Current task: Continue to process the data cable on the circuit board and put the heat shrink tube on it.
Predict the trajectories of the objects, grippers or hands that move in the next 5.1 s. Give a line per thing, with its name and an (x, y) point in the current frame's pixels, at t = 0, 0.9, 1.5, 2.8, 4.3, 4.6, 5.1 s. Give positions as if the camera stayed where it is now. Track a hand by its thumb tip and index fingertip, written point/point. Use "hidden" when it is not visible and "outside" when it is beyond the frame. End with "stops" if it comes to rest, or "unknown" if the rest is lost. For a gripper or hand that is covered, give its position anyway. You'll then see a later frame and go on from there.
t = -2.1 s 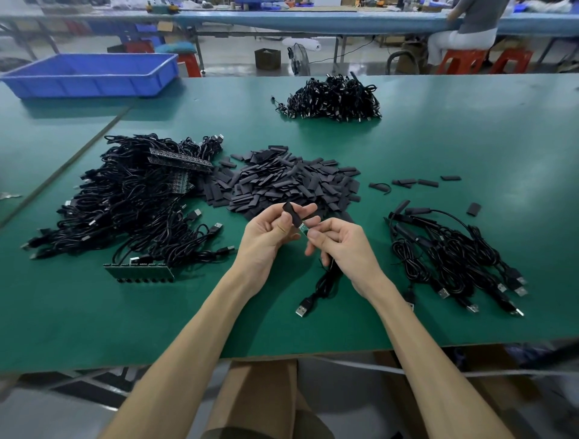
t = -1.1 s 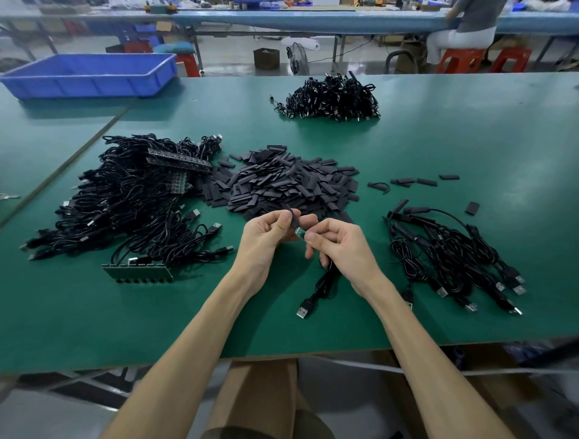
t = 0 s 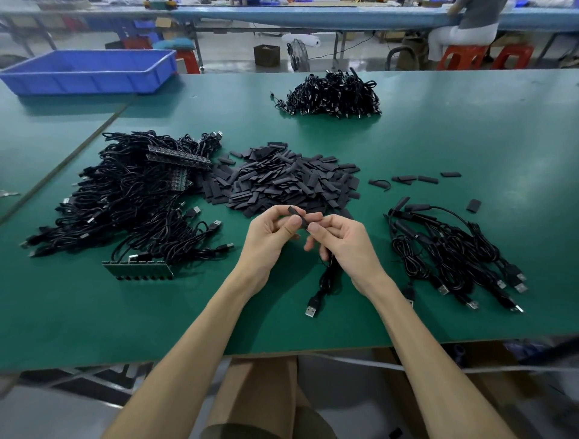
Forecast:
black heat shrink tube: (298, 216) (298, 220) (302, 223) (306, 229) (301, 223) stops
left hand: (298, 217)/(300, 217) (295, 211)/(299, 220) (303, 215)/(306, 227) (304, 218)/(304, 235) (304, 222)/(308, 226) stops
right hand: (309, 225)/(308, 225) (312, 232)/(313, 225) (315, 233)/(315, 230) (314, 230)/(316, 233) (310, 237)/(314, 238) (309, 235)/(316, 236) (316, 239)/(317, 238)

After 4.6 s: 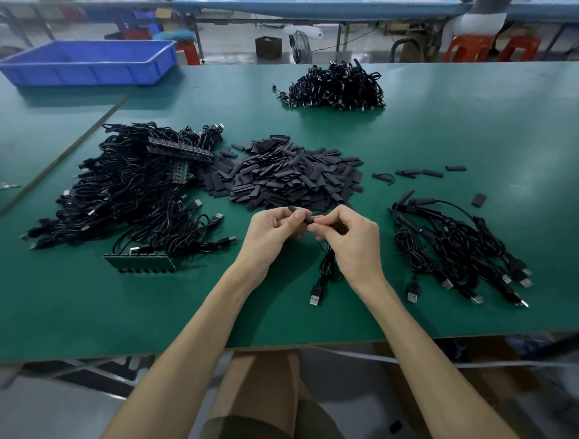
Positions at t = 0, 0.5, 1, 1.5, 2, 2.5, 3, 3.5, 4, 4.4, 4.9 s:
black coiled USB cable: (327, 266) (331, 267) (325, 264) (319, 267) (318, 269) (320, 263) (327, 255) (337, 257) (336, 277) (337, 276) (337, 271)
left hand: (301, 214)/(308, 218) (306, 218)/(311, 219) (299, 213)/(305, 204) (289, 204)/(299, 198) (289, 205)/(296, 200) (289, 207)/(295, 203) (285, 205)/(291, 203) (291, 206)/(302, 203) (300, 209)/(307, 211) (302, 212)/(301, 215) (307, 215)/(302, 219)
right hand: (310, 228)/(317, 229) (317, 232)/(318, 232) (310, 229)/(317, 230) (301, 231)/(308, 233) (300, 234)/(307, 234) (308, 224)/(313, 226) (312, 219)/(310, 226) (314, 220)/(313, 227) (304, 226)/(307, 230) (308, 225)/(304, 232) (310, 223)/(305, 224)

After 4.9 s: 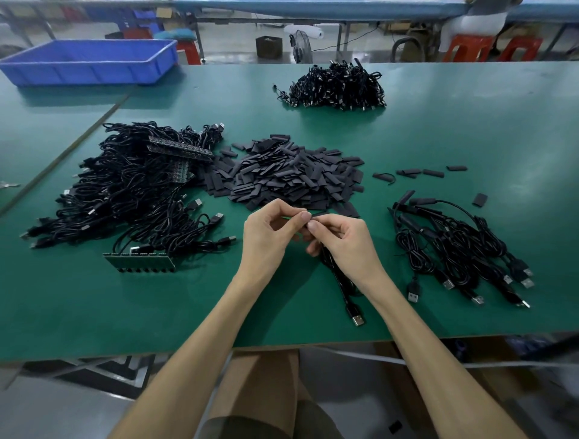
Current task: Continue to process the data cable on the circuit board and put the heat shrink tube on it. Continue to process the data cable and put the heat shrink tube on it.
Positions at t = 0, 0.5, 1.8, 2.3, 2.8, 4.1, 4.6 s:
black coiled USB cable: (337, 272) (336, 270) (332, 246) (423, 241) (420, 248) hidden hidden
black heat shrink tube: (308, 220) (308, 218) (340, 185) (406, 191) (417, 204) stops
green circuit board with attached cables: (155, 243) (155, 243) (155, 243) (155, 243) (155, 243) (220, 238) (225, 240)
left hand: (306, 215)/(302, 220) (304, 214)/(302, 215) (344, 217)/(335, 240) (442, 206)/(420, 237) (350, 206)/(359, 199) (273, 247)/(271, 243) (284, 245)/(280, 248)
right hand: (310, 223)/(304, 225) (308, 223)/(306, 226) (349, 197)/(333, 204) unknown

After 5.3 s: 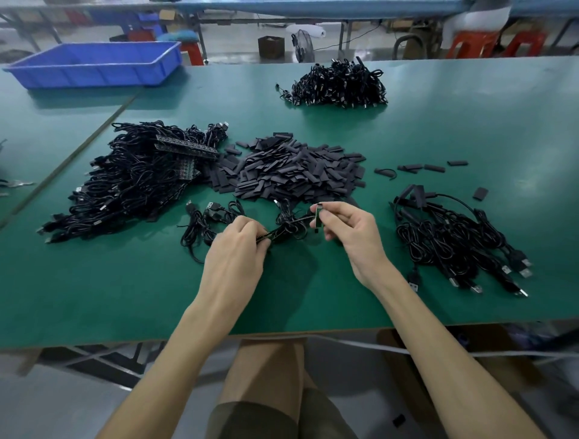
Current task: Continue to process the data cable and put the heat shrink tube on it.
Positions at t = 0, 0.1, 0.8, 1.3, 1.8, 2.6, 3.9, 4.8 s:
green circuit board with attached cables: (222, 231) (218, 231) (211, 239) (167, 238) stops
black coiled USB cable: (291, 224) (294, 225) (316, 219) (318, 219) (319, 221) (319, 226) (318, 250) (323, 257)
black heat shrink tube: hidden hidden hidden hidden hidden hidden (308, 196) (296, 202)
left hand: (266, 239)/(260, 235) (258, 241)/(255, 243) (297, 248)/(296, 220) (254, 230)/(253, 220) (309, 225)/(311, 220) (308, 225)/(311, 228) (308, 205)/(309, 200) (298, 209)/(304, 203)
right hand: (322, 215)/(316, 209) (327, 212)/(319, 205) (348, 194)/(341, 195) (339, 203)/(338, 190) (333, 206)/(326, 202) (336, 207)/(332, 206) (325, 213)/(326, 209) (312, 218)/(314, 215)

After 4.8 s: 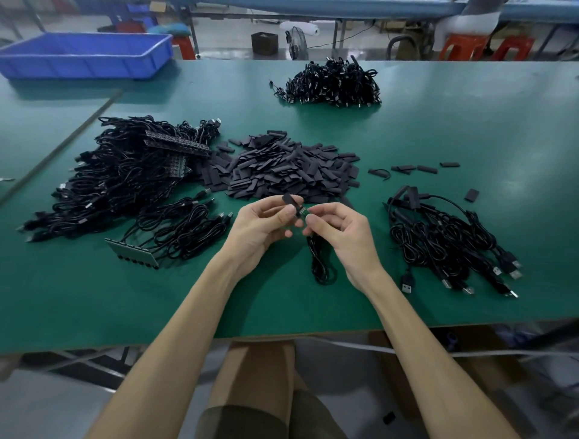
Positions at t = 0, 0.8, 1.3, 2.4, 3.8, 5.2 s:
black coiled USB cable: (318, 258) (331, 256) (329, 257) (330, 259) (320, 254) (323, 255)
black heat shrink tube: (291, 202) (290, 205) (291, 206) (298, 212) (295, 214) (299, 218)
left hand: (293, 209)/(299, 203) (293, 209)/(297, 206) (295, 211)/(297, 207) (303, 220)/(303, 212) (299, 210)/(299, 222) (303, 225)/(307, 221)
right hand: (308, 218)/(309, 215) (312, 217)/(313, 223) (309, 219)/(313, 226) (312, 219)/(315, 224) (305, 231)/(309, 230) (305, 234)/(325, 226)

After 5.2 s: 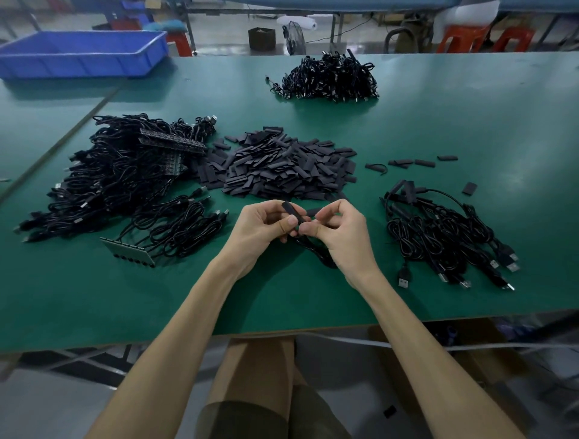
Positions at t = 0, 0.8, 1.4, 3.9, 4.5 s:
green circuit board with attached cables: (152, 236) (152, 236) (152, 236) (152, 236) (216, 234)
black heat shrink tube: (293, 214) (294, 212) (294, 211) (399, 190) (399, 190)
left hand: (297, 220)/(301, 216) (294, 215)/(297, 194) (295, 213)/(299, 193) (315, 198)/(327, 194) (257, 200)/(235, 199)
right hand: (300, 229)/(319, 221) (296, 227)/(311, 222) (297, 226)/(311, 223) (318, 212)/(325, 199) (312, 214)/(316, 204)

